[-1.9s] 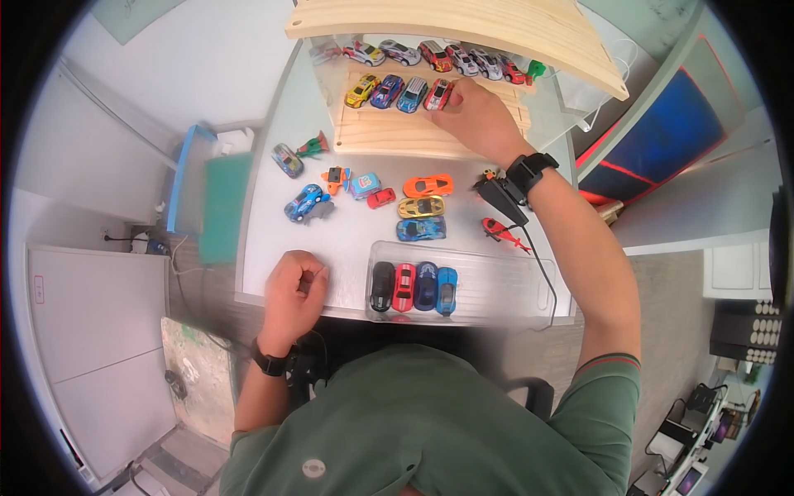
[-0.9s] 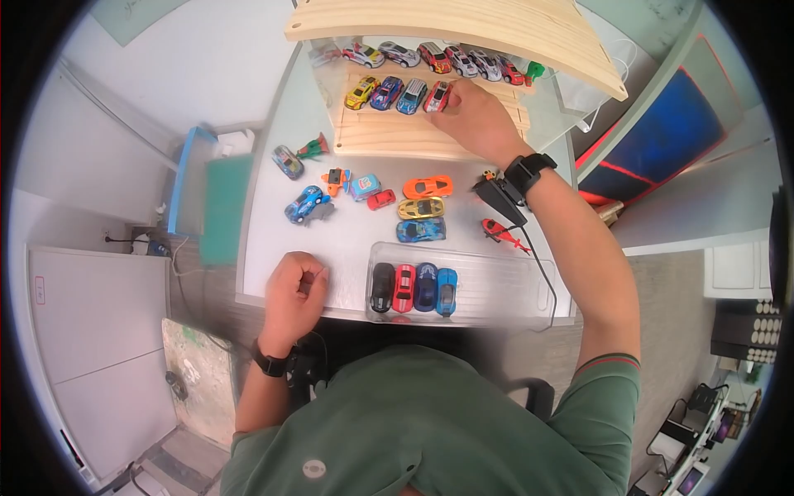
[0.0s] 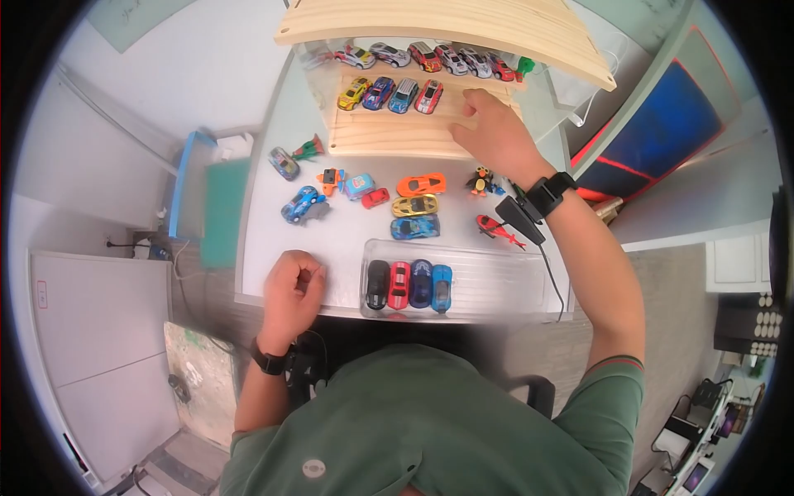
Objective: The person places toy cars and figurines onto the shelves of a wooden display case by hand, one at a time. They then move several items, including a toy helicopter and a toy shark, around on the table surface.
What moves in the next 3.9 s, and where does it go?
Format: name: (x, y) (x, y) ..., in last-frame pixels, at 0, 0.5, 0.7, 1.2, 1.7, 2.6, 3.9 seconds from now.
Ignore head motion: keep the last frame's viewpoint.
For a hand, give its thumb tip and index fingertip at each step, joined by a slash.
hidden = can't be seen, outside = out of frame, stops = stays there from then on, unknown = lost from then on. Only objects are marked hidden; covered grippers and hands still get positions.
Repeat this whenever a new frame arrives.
green camouflage toy car: hidden (524, 189) (524, 189) (524, 189) (524, 189) (533, 196) (529, 173)
left hand: (320, 271)/(313, 270) (322, 271)/(317, 268) (334, 270)/(332, 245) (379, 279)/(377, 235) (385, 286)/(382, 240) (384, 294)/(381, 242) (377, 296)/(379, 245)
right hand: (457, 127)/(470, 112) (532, 207)/(538, 195) (546, 263)/(554, 247) (546, 283)/(556, 268) (554, 211)/(559, 194) (539, 219)/(532, 176) (530, 197)/(536, 160)

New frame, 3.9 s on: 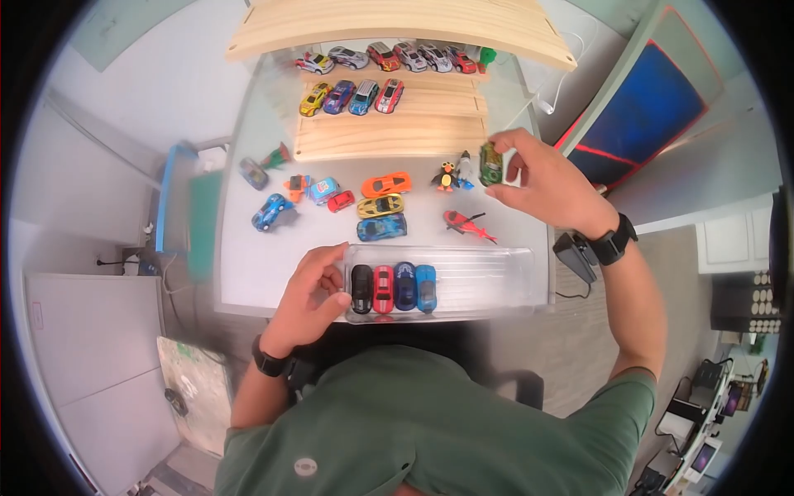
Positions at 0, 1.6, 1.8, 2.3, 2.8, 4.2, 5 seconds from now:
green camouflage toy car: (491, 164) (411, 98) stops
right hand: (494, 189)/(499, 150) (412, 116)/(425, 97) (414, 116)/(428, 97) (414, 114)/(429, 97) stops

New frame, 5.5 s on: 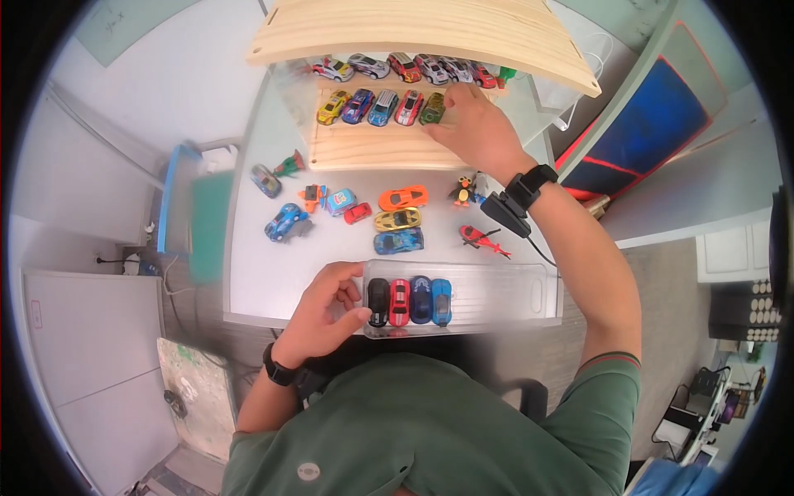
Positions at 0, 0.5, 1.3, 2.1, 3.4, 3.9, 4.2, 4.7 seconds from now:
left hand: (365, 314)/(362, 268) (366, 314)/(363, 270) (346, 277)/(357, 265) (322, 264)/(347, 266) (375, 173)/(380, 155) (380, 157)/(383, 138) stops
right hand: (431, 128)/(450, 103) (436, 127)/(453, 111) (556, 290)/(564, 277) (572, 256)/(545, 253) (567, 258)/(543, 261) stops

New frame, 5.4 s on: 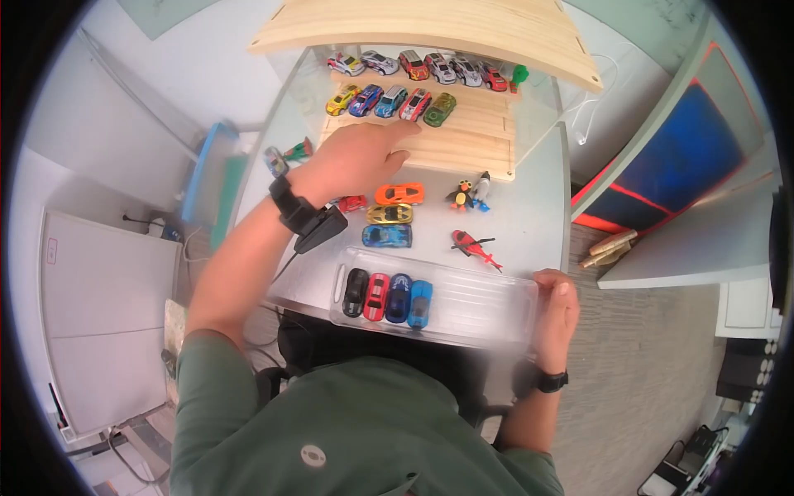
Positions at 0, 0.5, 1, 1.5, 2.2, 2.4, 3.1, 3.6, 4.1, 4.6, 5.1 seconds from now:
left hand: (400, 153)/(414, 126) (401, 153)/(415, 125) (404, 150)/(419, 123) (405, 147)/(419, 119) (419, 156)/(434, 129) (424, 156)/(439, 130) (403, 125)/(393, 106) (362, 140)/(356, 140) (361, 148)/(357, 145) (429, 126)/(441, 90) (429, 123)/(454, 91)

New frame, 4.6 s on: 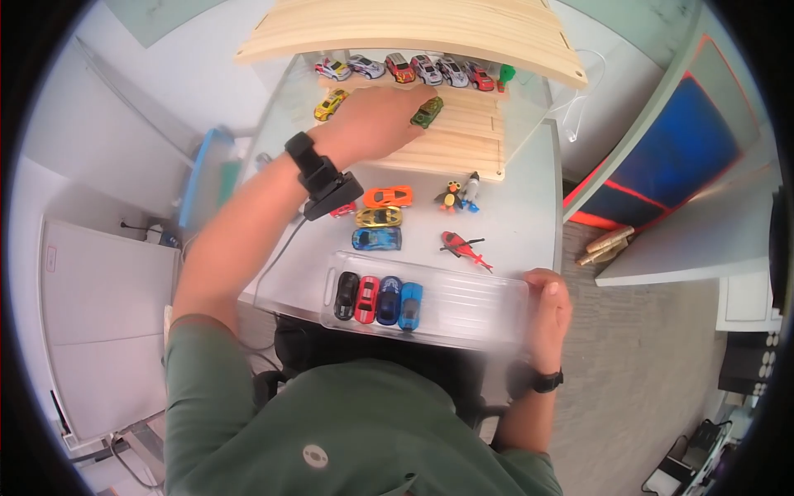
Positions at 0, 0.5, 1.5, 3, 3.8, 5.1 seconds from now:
left hand: (416, 128)/(427, 92) (416, 125)/(440, 92) (384, 185)/(386, 162) (422, 129)/(418, 96) stops

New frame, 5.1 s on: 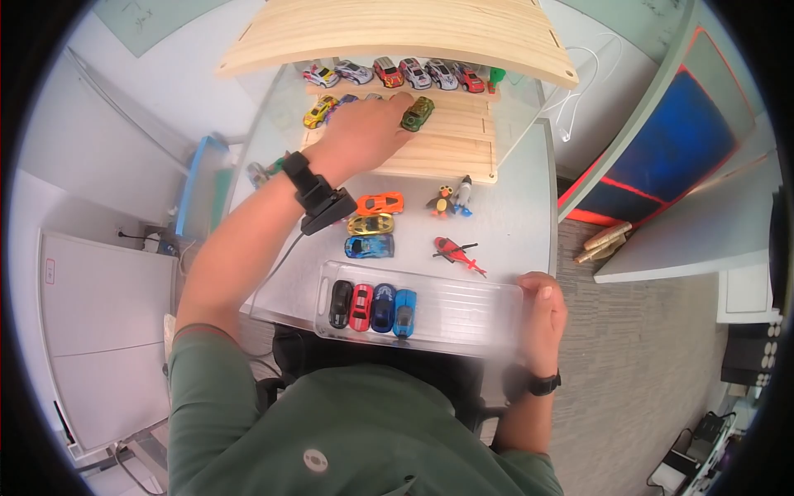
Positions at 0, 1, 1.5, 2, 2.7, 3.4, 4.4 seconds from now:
blue patterned toy sports car: (368, 247) (368, 247) (368, 247) (371, 247) (359, 222) (410, 241) (429, 218)
left hand: (406, 133)/(403, 103) (334, 226)/(335, 218) (351, 215)/(367, 197) (358, 243)/(358, 231) (345, 237)/(341, 216) (397, 270)/(401, 225) (346, 261)/(355, 221)
right hand: (543, 285)/(524, 284) (540, 285)/(522, 284) (541, 284)/(521, 284) (540, 284)/(522, 284) (542, 283)/(523, 284) (408, 326)/(432, 248) (416, 253)/(440, 188)

